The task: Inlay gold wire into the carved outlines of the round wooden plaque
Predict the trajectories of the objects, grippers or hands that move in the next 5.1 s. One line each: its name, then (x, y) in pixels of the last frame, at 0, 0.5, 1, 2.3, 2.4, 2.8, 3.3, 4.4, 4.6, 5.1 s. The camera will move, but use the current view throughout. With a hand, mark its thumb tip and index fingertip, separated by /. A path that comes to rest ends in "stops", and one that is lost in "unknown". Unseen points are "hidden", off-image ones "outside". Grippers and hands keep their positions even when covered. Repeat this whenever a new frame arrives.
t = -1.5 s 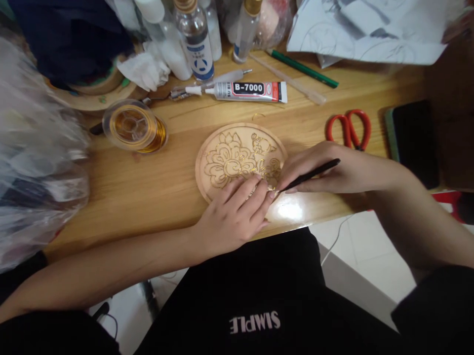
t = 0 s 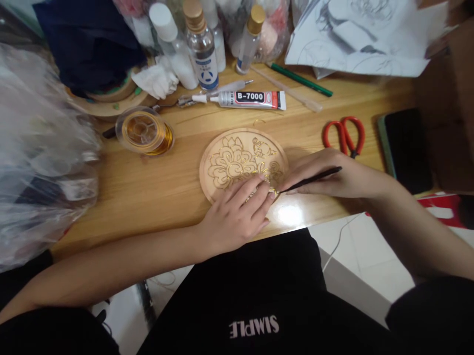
black tweezers: (310, 179) (314, 181) (312, 181) (305, 199) (306, 206) (303, 202) (300, 200) (300, 199) (317, 199) (327, 206)
left hand: (269, 216)/(273, 194) (269, 216)/(274, 194) (269, 216)/(274, 194) (268, 217)/(275, 194) (268, 217)/(275, 193) (269, 216)/(276, 193) (267, 215)/(278, 193) (274, 224)/(276, 194) stops
right hand: (292, 193)/(280, 193) (295, 195)/(283, 192) (293, 195)/(281, 195) (296, 206)/(280, 195) (295, 203)/(278, 193) (294, 199)/(276, 189) (296, 200)/(272, 190) (293, 198)/(275, 191) (301, 196)/(289, 187) (290, 203)/(291, 196)

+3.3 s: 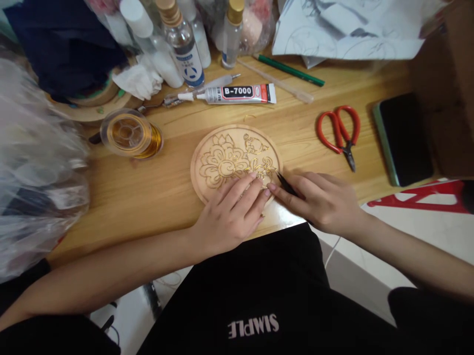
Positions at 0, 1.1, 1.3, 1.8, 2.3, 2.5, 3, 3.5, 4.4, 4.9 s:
black tweezers: (295, 195) (295, 194) (311, 193) (321, 200) (309, 202) stops
left hand: (262, 213)/(271, 190) (269, 221)/(270, 190) (269, 221)/(269, 191) (270, 221)/(267, 192) (269, 221)/(267, 191) stops
right hand: (291, 196)/(266, 187) (288, 194)/(269, 187) (295, 191)/(281, 183) (283, 199)/(285, 192) (280, 199)/(279, 191) (280, 198)/(279, 190) (279, 198)/(277, 190) (278, 197)/(277, 189) (279, 197)/(277, 190) (280, 202)/(272, 198)

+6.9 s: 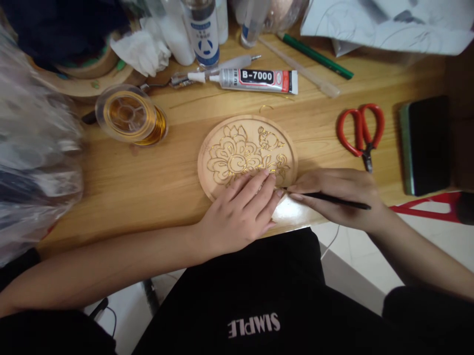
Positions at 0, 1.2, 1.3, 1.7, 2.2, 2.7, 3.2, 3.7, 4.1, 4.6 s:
black tweezers: (329, 198) (319, 214) (318, 218) (318, 215) (319, 214) (325, 211) (324, 207) (323, 210) (342, 197) (339, 197)
right hand: (295, 199)/(290, 197) (295, 203)/(289, 201) (294, 204)/(288, 200) (293, 202)/(287, 200) (289, 203)/(287, 198) (292, 203)/(290, 199) (291, 203)/(291, 197) (295, 201)/(287, 197) (300, 195)/(302, 190) (303, 195)/(306, 189)

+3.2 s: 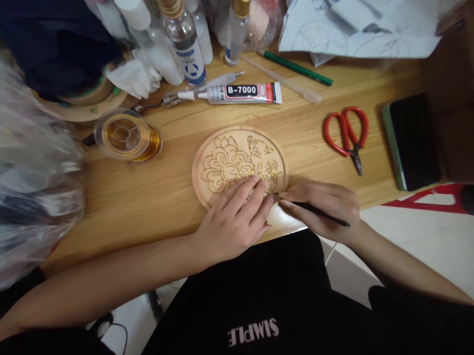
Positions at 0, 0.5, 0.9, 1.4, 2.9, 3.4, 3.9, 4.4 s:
black tweezers: (314, 209) (314, 212) (329, 199) (328, 198) (313, 206) (325, 199) (310, 116) (313, 112)
left hand: (270, 221)/(271, 197) (271, 220)/(270, 197) (268, 221)/(272, 196) (268, 221)/(274, 197) (267, 223)/(274, 198) (268, 225)/(274, 214) (261, 219)/(272, 207) (261, 220)/(274, 209)
right hand: (284, 206)/(282, 201) (288, 204)/(279, 202) (292, 198)/(291, 194) (294, 198)/(296, 193) (285, 206)/(282, 202) (290, 197)/(286, 195) (282, 118)/(278, 121) (284, 114)/(281, 117)

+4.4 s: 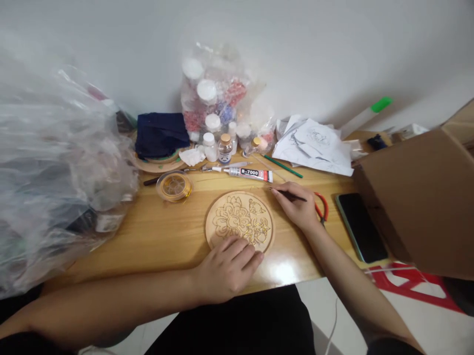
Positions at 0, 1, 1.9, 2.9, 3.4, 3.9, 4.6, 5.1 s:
black tweezers: (290, 194) (308, 193) (287, 188) (307, 195) (327, 195) (393, 209) (331, 354) (310, 336)
left hand: (253, 264)/(263, 256) (264, 308)/(267, 301) (240, 247)/(250, 240) (263, 185)/(261, 189) (309, 261)/(305, 249) (231, 277)/(231, 267) (301, 318)/(288, 301) (279, 284)/(275, 280)
right hand: (273, 191)/(271, 192) (294, 186)/(289, 189) (274, 187)/(271, 187) (291, 193)/(287, 194) (306, 192)/(304, 194) (385, 191)/(347, 190) (303, 338)/(296, 325) (293, 322)/(288, 314)

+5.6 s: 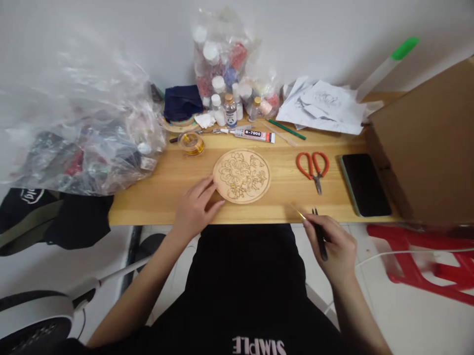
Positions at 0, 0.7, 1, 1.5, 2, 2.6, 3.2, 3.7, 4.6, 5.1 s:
round wooden plaque: (241, 177) (230, 176) (230, 174) (231, 178) (231, 183) (229, 178) stops
black tweezers: (319, 235) (308, 202) (305, 184) (312, 195) (306, 192) (300, 188) (302, 190) (299, 188) (298, 182) (295, 176)
piece of gold wire: (299, 213) (289, 189) (287, 175) (292, 184) (284, 182) (275, 182) (276, 182) (273, 181) (273, 178) (270, 175)
left hand: (224, 203)/(221, 188) (214, 212)/(223, 198) (233, 177)/(227, 150) (243, 165)/(247, 156) (239, 170)/(246, 162) (239, 186)/(242, 180) (241, 194)/(246, 184) stops
right hand: (304, 222)/(302, 220) (298, 195)/(293, 192) (294, 178)/(290, 177) (300, 188)/(297, 187) (294, 188)/(292, 187) (289, 184)/(287, 183) (291, 187)/(288, 184) (289, 185)/(285, 183) (286, 180)/(284, 181) (284, 173)/(281, 176)

